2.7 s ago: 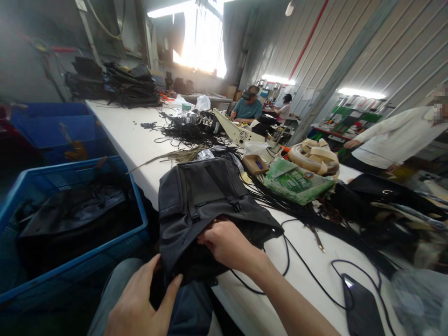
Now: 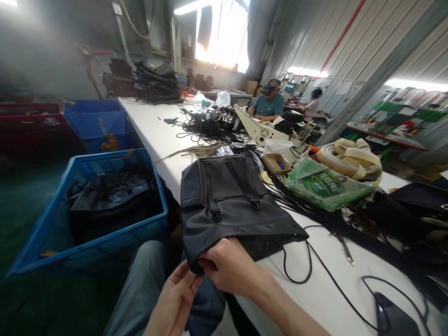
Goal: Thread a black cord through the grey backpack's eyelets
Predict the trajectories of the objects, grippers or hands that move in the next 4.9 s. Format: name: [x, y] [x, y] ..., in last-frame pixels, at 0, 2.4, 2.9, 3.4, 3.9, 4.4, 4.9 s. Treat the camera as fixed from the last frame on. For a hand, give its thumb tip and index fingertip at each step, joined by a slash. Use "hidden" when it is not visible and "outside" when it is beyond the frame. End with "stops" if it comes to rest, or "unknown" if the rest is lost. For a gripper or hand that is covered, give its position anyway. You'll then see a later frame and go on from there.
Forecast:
black drawstring cord: [298, 281] [190, 244] [208, 251] [206, 250] [215, 255] [239, 257] [285, 250]
left hand: [197, 269]/[195, 258] [175, 240]/[182, 224] [200, 245]/[202, 259] [199, 241]/[199, 255] [208, 245]/[207, 260] [197, 258]/[209, 237] [191, 246]/[193, 229]
right hand: [204, 264]/[204, 268] [214, 248]/[210, 243] [214, 255]/[212, 241] [213, 256]/[212, 241] [220, 261]/[211, 247] [240, 251]/[230, 253] [318, 247]/[316, 244]

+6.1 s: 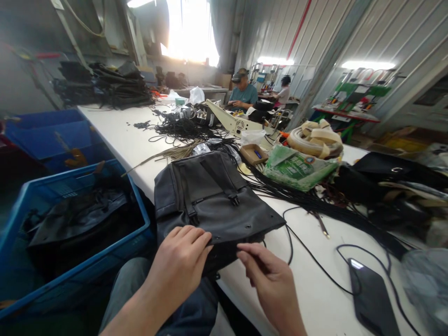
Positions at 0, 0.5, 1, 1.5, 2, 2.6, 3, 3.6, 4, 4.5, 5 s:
dark grey backpack: [209, 207] [205, 202] [204, 203] [205, 205] [206, 199] [206, 199] [205, 219] [202, 217] [204, 204] [205, 206] [210, 201]
black drawstring cord: [237, 248] [221, 247] [219, 248] [219, 245] [215, 241] [217, 238] [219, 220] [241, 223] [230, 215] [273, 265] [273, 265]
left hand: [207, 243]/[214, 240] [206, 243]/[217, 240] [210, 249]/[216, 247] [211, 242]/[219, 248] [210, 231]/[216, 238] [213, 231]/[220, 229] [225, 181]/[226, 195] [263, 197]/[263, 190] [222, 253]/[224, 221] [239, 247]/[258, 232] [240, 234]/[237, 237]
right hand: [241, 251]/[237, 248] [222, 246]/[221, 260] [219, 244]/[218, 260] [222, 245]/[221, 259] [222, 240]/[219, 254] [220, 239]/[216, 255] [235, 243]/[232, 239] [253, 201]/[243, 214] [240, 195]/[240, 190] [289, 242]/[294, 244] [294, 238]/[291, 242]

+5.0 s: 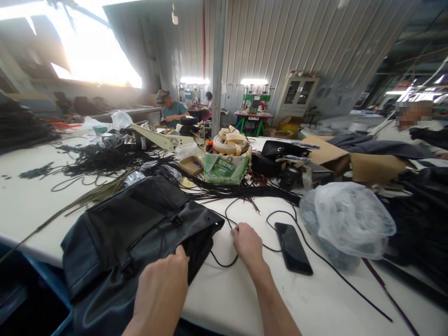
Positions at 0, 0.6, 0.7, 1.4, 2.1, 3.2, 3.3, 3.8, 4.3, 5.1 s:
black drawstring cord: [225, 264] [221, 237] [218, 251] [215, 262] [207, 266] [208, 260] [208, 259] [210, 259] [232, 208] [270, 213]
left hand: [177, 258]/[180, 261] [199, 231]/[204, 236] [212, 243]/[210, 241] [211, 254]/[211, 244] [209, 238]/[213, 250] [206, 221]/[211, 228] [207, 220]/[212, 227] [210, 219]/[214, 227] [206, 226]/[210, 216] [206, 244]/[201, 229]
right hand: [235, 229]/[234, 234] [197, 270]/[198, 272] [195, 276]/[191, 272] [186, 291]/[188, 293] [206, 253]/[198, 270] [217, 222]/[211, 217] [218, 222]/[211, 216] [218, 219]/[212, 215] [256, 197]/[255, 198] [332, 197]/[335, 200]

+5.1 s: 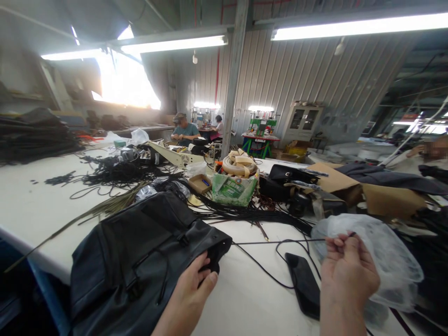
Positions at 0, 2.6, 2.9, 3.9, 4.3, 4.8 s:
dark grey backpack: [143, 259] hidden [149, 245] [143, 262] [141, 257] [141, 256]
black drawstring cord: [280, 242] [224, 230] [223, 238] [215, 281] [199, 269] [195, 268]
right hand: [345, 232]/[348, 234] [194, 286]/[195, 286] unknown

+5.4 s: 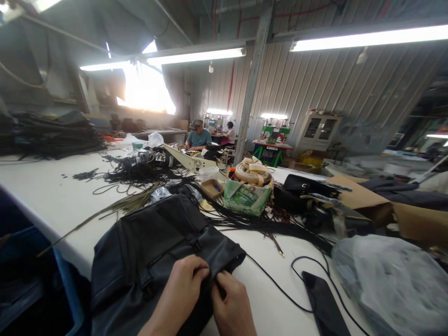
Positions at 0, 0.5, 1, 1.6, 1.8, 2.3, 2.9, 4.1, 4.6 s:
black drawstring cord: [211, 277] [214, 262] [211, 276] [203, 260] [204, 258] [202, 260] [197, 259] [192, 268] [206, 268]
left hand: [205, 269]/[213, 273] [198, 250]/[200, 259] [185, 271]/[184, 280] [202, 268]/[205, 271] [203, 272]/[206, 279] [205, 263]/[209, 262] [204, 260]/[209, 260] [193, 252]/[196, 264] [206, 243]/[209, 265]
right hand: [215, 283]/[206, 288] [212, 261]/[208, 269] [220, 260]/[214, 263] [204, 262]/[196, 266] [205, 263]/[197, 266] [206, 264]/[198, 269] [198, 271]/[193, 281] [196, 275]/[190, 267] [206, 284]/[198, 270]

